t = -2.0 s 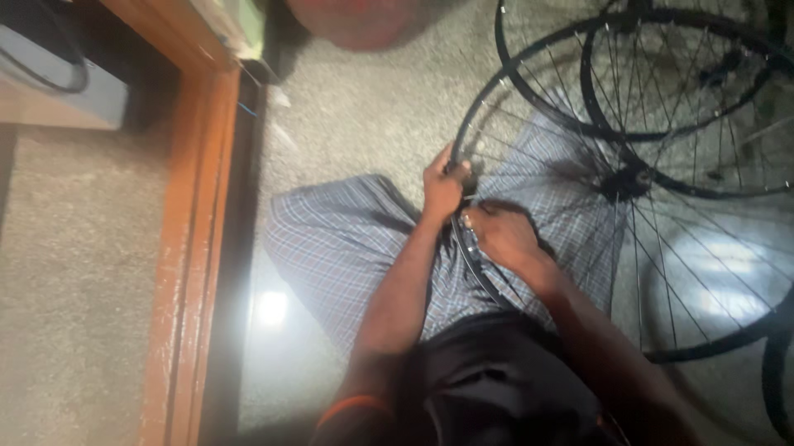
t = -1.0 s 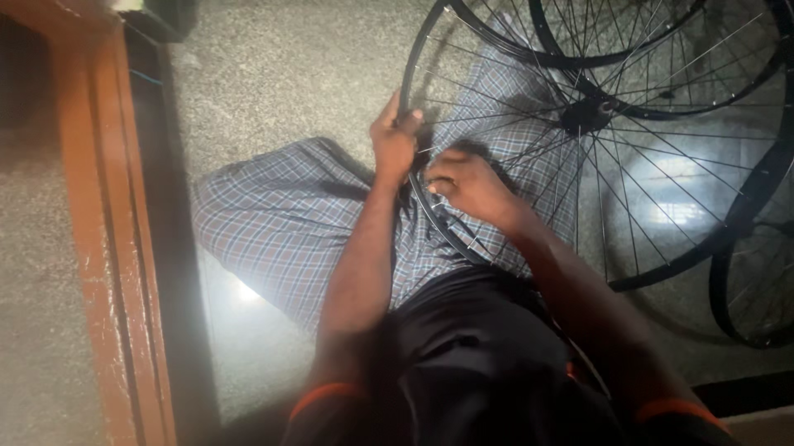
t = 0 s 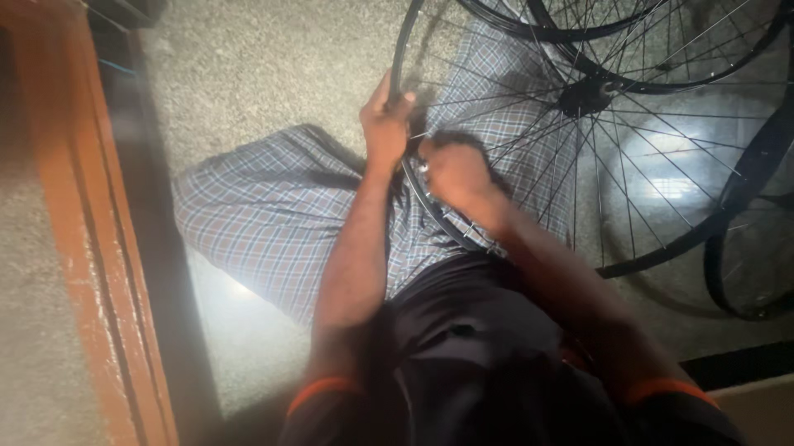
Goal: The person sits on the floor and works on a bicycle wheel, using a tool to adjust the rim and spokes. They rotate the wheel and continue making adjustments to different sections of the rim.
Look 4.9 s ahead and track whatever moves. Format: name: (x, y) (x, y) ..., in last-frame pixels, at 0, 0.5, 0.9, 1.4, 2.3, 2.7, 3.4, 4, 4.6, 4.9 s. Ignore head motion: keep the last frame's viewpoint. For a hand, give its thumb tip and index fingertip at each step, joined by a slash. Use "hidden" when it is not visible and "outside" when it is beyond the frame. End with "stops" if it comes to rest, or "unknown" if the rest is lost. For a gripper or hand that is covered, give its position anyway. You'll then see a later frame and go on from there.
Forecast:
black spoked bicycle wheel: (586, 97) (583, 87) (586, 83) (586, 89) (586, 83) (578, 81) (582, 87) (587, 87) (593, 87) (592, 93)
small round metal spoke wrench: (422, 166) (424, 172) (425, 170) (426, 170) (430, 171) (418, 173) (420, 174) (422, 169) (445, 149) (426, 167)
left hand: (412, 94)/(397, 63) (414, 92)/(398, 62) (411, 91)/(396, 63) (413, 89)/(396, 60) (405, 95)/(397, 66) (401, 96)/(392, 66) (403, 96)/(393, 66) (392, 81)/(394, 61) (400, 83)/(394, 60) (417, 84)/(402, 55)
right hand: (432, 175)/(429, 155) (432, 177)/(421, 155) (430, 174)/(422, 156) (428, 173)/(421, 155) (431, 180)/(425, 163) (428, 182)/(419, 161) (432, 175)/(428, 160) (433, 175)/(428, 159) (458, 155)/(454, 150) (437, 167)/(432, 159)

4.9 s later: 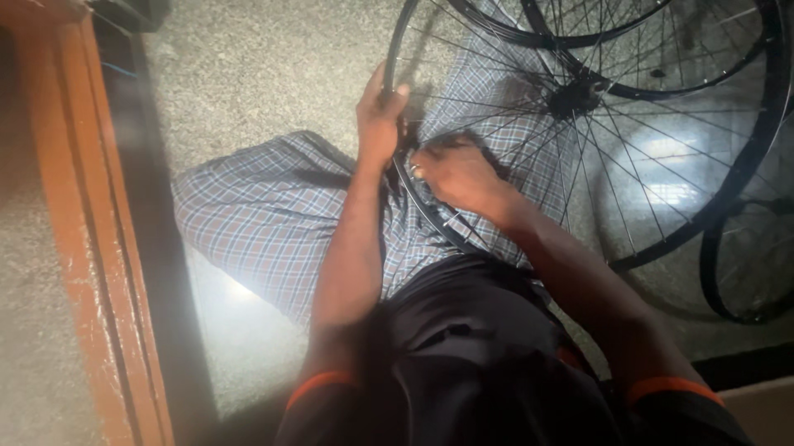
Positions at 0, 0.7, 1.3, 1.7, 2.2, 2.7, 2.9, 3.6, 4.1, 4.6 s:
small round metal spoke wrench: (416, 170) (420, 173) (414, 175) (413, 176) (428, 163) (411, 170) (412, 174) (420, 175) (435, 180) (413, 171)
left hand: (406, 88)/(392, 61) (400, 94)/(389, 60) (399, 94)/(384, 59) (401, 98)/(386, 64) (398, 93)/(382, 63) (402, 94)/(385, 62) (402, 94)/(389, 63) (397, 97)/(384, 67) (395, 93)/(381, 69) (392, 85)/(375, 60)
right hand: (426, 170)/(422, 163) (425, 182)/(423, 162) (424, 185)/(414, 165) (422, 172)/(419, 162) (432, 168)/(430, 162) (417, 172)/(410, 164) (423, 176)/(417, 160) (421, 187)/(415, 166) (425, 192)/(420, 178) (426, 184)/(414, 155)

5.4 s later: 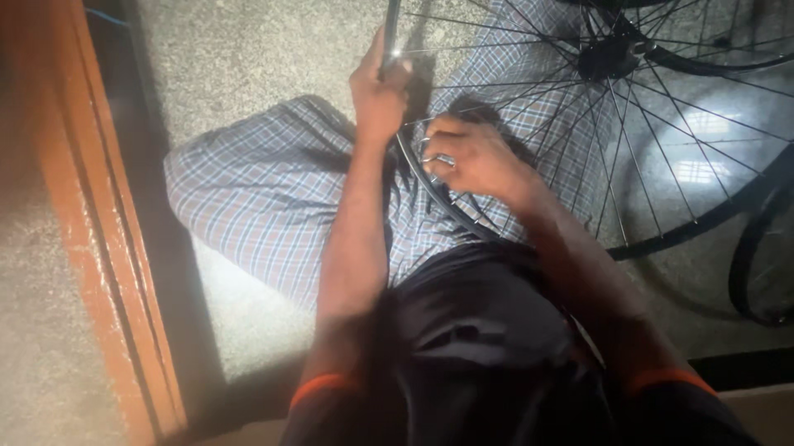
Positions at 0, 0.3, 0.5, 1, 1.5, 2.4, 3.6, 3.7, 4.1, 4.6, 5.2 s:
black spoked bicycle wheel: (610, 57) (641, 92) (648, 83) (618, 74) (612, 76) (609, 81) (601, 75) (603, 76) (611, 77) stops
small round metal spoke wrench: (437, 157) (434, 168) (430, 163) (428, 157) (423, 163) (437, 169) (445, 179) (447, 180) (438, 186) (440, 186) (430, 172)
left hand: (407, 63)/(388, 24) (414, 77)/(395, 33) (412, 66)/(398, 20) (410, 75)/(397, 29) (416, 72)/(396, 32) (419, 75)/(398, 33) (414, 75)/(400, 33) (414, 76)/(399, 32) (417, 77)/(403, 33) (423, 75)/(401, 34) (397, 59)/(403, 33)
right hand: (429, 168)/(430, 156) (442, 185)/(433, 154) (439, 158)/(439, 142) (436, 172)/(422, 137) (436, 171)/(428, 151) (432, 174)/(439, 161) (454, 182)/(451, 176) (455, 181)/(453, 175) (447, 198)/(445, 190) (452, 206)/(451, 195) (444, 176)/(432, 158)

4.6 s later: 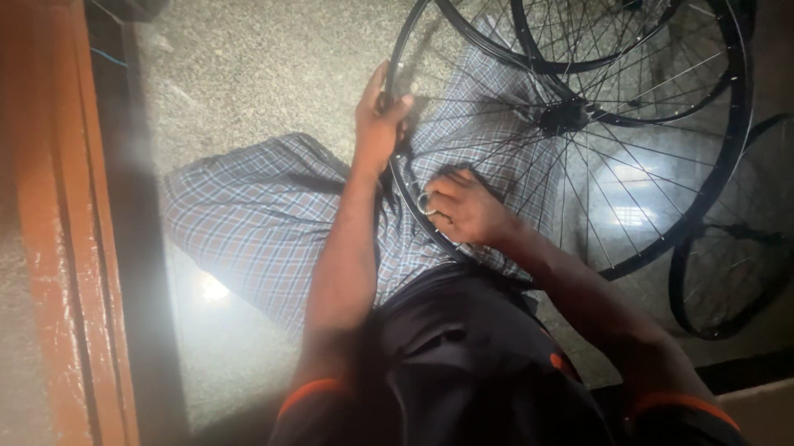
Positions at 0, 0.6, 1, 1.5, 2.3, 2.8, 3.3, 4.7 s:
small round metal spoke wrench: (426, 203) (416, 191) (417, 191) (419, 191) (422, 194) (418, 193) (421, 196) (412, 177)
left hand: (408, 108)/(389, 73) (388, 92)/(392, 72) (382, 91)/(390, 73) (387, 88)/(394, 73) (387, 85)/(396, 70) (389, 90)/(394, 75) (392, 93)/(396, 76) (398, 96)/(384, 67)
right hand: (436, 221)/(435, 211) (429, 194)/(418, 179) (425, 194)/(427, 182) (425, 195)/(422, 179) (426, 197)/(420, 175) (423, 198)/(421, 177) (426, 200)/(423, 178) (422, 190)/(412, 167)

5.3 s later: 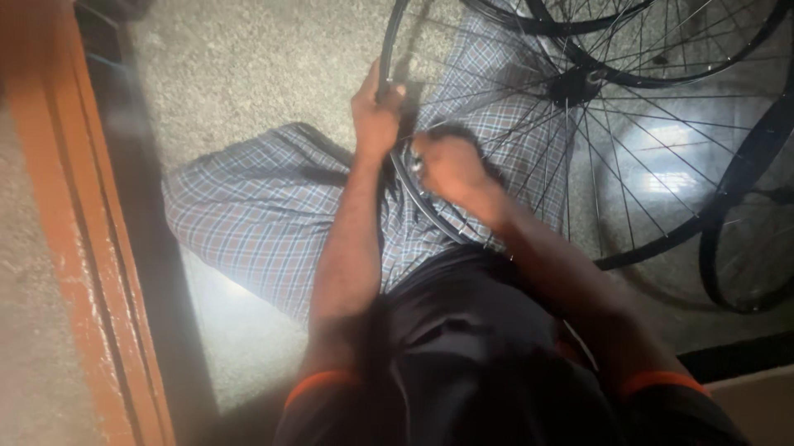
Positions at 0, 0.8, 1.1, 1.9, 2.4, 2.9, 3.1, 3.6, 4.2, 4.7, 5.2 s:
small round metal spoke wrench: (416, 162) (413, 161) (405, 170) (415, 172) (423, 191) (404, 165) (411, 167) (413, 164) (422, 174) (416, 165) (420, 170)
left hand: (400, 86)/(388, 48) (394, 93)/(378, 58) (393, 93)/(377, 56) (401, 91)/(387, 60) (384, 76)/(375, 55) (388, 83)/(381, 59) (390, 85)/(382, 63) (396, 81)/(388, 58) stops
right hand: (424, 169)/(418, 146) (417, 165)/(414, 147) (417, 176)/(411, 158) (425, 188)/(417, 181) (422, 192)/(426, 184) (421, 168)/(412, 156) (423, 181)/(413, 168) (422, 174)/(414, 148) (417, 189)/(410, 170) (424, 174)/(418, 150) (412, 180)/(409, 154)

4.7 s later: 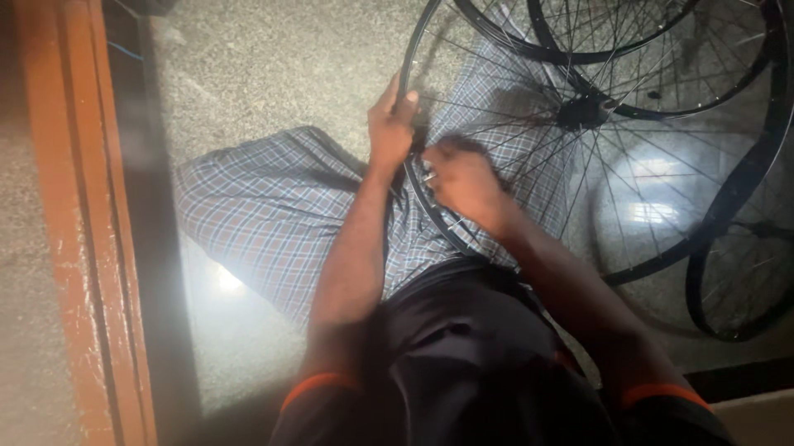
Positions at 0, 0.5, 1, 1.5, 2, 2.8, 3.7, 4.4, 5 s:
small round metal spoke wrench: (428, 173) (432, 179) (429, 191) (419, 160) (420, 169) (417, 172) (419, 168) (421, 172) (430, 183)
left hand: (413, 94)/(404, 68) (414, 91)/(408, 68) (383, 85)/(397, 72) (388, 90)/(400, 79) (406, 94)/(403, 76) (401, 97)/(404, 80) (399, 97)/(399, 79) (399, 90)/(403, 71) (398, 89)/(397, 68)
right hand: (436, 183)/(431, 159) (424, 188)/(422, 163) (435, 207)/(433, 195) (436, 171)/(424, 158) (429, 177)/(420, 162) (423, 183)/(426, 168) (427, 176)/(418, 159) (428, 177)/(422, 160) (437, 196)/(428, 172)

